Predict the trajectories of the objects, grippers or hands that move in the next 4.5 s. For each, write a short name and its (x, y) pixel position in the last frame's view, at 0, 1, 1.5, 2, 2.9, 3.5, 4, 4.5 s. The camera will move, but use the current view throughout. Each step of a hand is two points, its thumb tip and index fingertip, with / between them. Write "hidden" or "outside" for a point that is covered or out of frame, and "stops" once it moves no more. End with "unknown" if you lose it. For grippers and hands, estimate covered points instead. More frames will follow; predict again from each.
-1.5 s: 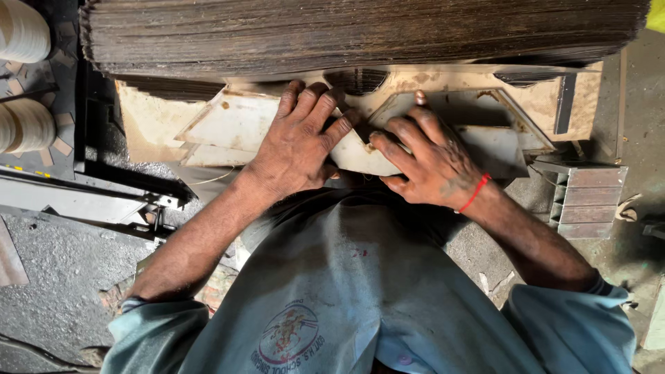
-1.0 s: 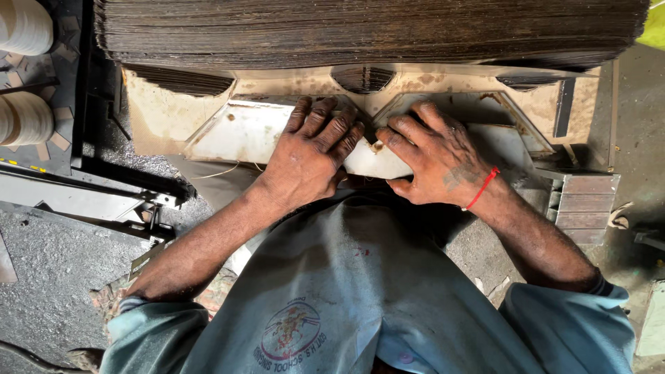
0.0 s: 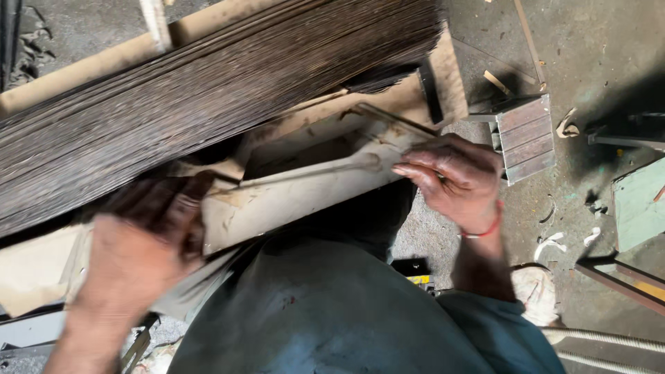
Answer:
long notched grey steel lamination sheet: (213, 197) (243, 155) (283, 118) (298, 104) (293, 99) (178, 164) (199, 160) (176, 170)
left hand: (199, 236)/(203, 189) (266, 172)/(278, 130) (310, 125)/(316, 98) (350, 111)/(343, 84) (350, 105)/(355, 80) (169, 177)/(157, 174) (162, 179)/(158, 169) (136, 187)/(135, 186)
right hand: (400, 161)/(408, 151) (402, 80)/(431, 66) (424, 119)/(440, 72) (436, 99)/(435, 82) (407, 76)/(426, 69) (478, 25)/(474, 20) (429, 65)/(425, 57) (425, 92)/(422, 79)

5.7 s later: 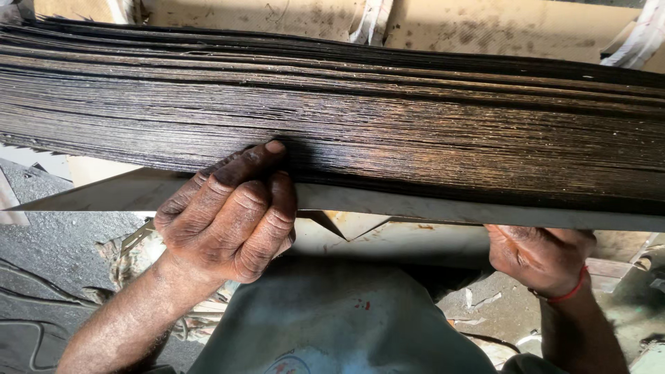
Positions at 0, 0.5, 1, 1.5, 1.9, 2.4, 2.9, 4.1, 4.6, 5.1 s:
long notched grey steel lamination sheet: (338, 202) (338, 196) (336, 192) (342, 185) (337, 185) (325, 179) hidden hidden hidden hidden
knife with dark flat handle: hidden (437, 218) (424, 216) (419, 216) (422, 216) (499, 214) (576, 212) (542, 213) (513, 215) (645, 204)
left hand: (261, 170)/(285, 176) (269, 185)/(284, 178) (276, 182)/(282, 180) (279, 169)/(295, 164) (276, 171)/(298, 165) (277, 151)/(299, 159) (267, 169)/(261, 176) (270, 168)/(255, 170) (276, 159)/(250, 162) (268, 135)/(268, 140)
right hand: (494, 224)/(503, 211) (465, 237)/(457, 222) (459, 238)/(443, 222) (447, 236)/(430, 222) (444, 231)/(432, 220) (612, 267)/(633, 261) (632, 185)/(649, 187) (575, 184)/(588, 190) (558, 184)/(575, 200) (622, 192)/outside

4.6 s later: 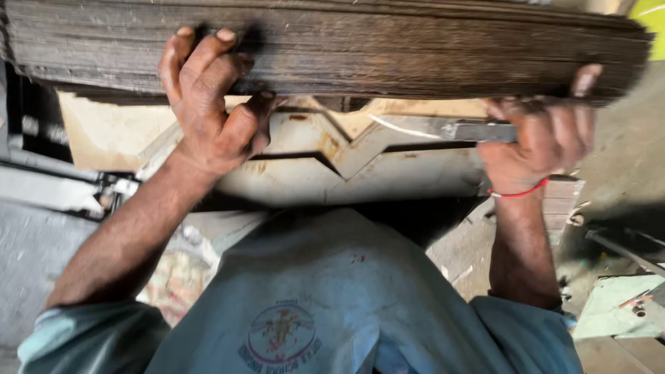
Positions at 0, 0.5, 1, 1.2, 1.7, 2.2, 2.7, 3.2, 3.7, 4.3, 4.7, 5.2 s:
long notched grey steel lamination sheet: (345, 191) (345, 191) (348, 195) (368, 144) (259, 134) (109, 83) (63, 65) (14, 73) (50, 83) (227, 108) (232, 98) (287, 103)
knife with dark flat handle: (470, 131) (560, 129) (535, 144) stops
left hand: (276, 103)/(257, 100) (265, 88)/(268, 87) (133, 79)/(100, 61) (141, 78)/(117, 64) (153, 85)/(61, 68) (141, 102)/(43, 85) (142, 110)/(92, 98) (133, 106)/(105, 111) (151, 102)/(117, 109) outside/(70, 76) outside/(62, 75) (21, 97)/(42, 81)
right hand: (497, 104)/(511, 114) (544, 125)/(574, 123) (399, 196)/(384, 155) (455, 151)/(447, 128) (315, 130)/(307, 111) (247, 114)/(242, 90) (226, 118)/(216, 87) (210, 114)/(189, 83) (166, 96)/(142, 67) (410, 115)/(440, 115) (425, 114)/(457, 118) (429, 109)/(453, 108)

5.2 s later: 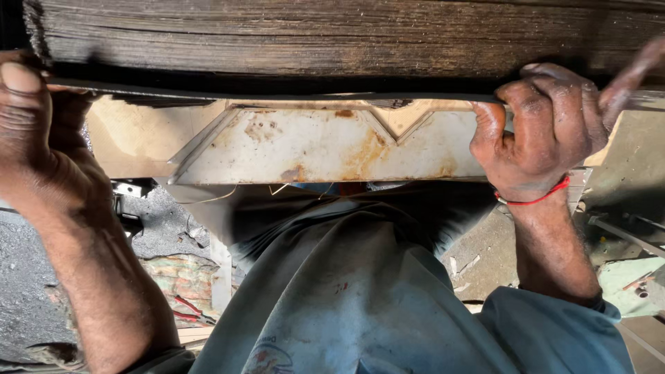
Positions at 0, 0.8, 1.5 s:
long notched grey steel lamination sheet: (348, 98) (402, 87) (393, 106)
left hand: (32, 99)/(53, 80) (359, 114)/(377, 74) (362, 98)/(369, 95)
right hand: (484, 101)/(507, 98) (485, 96)/(516, 80) unknown

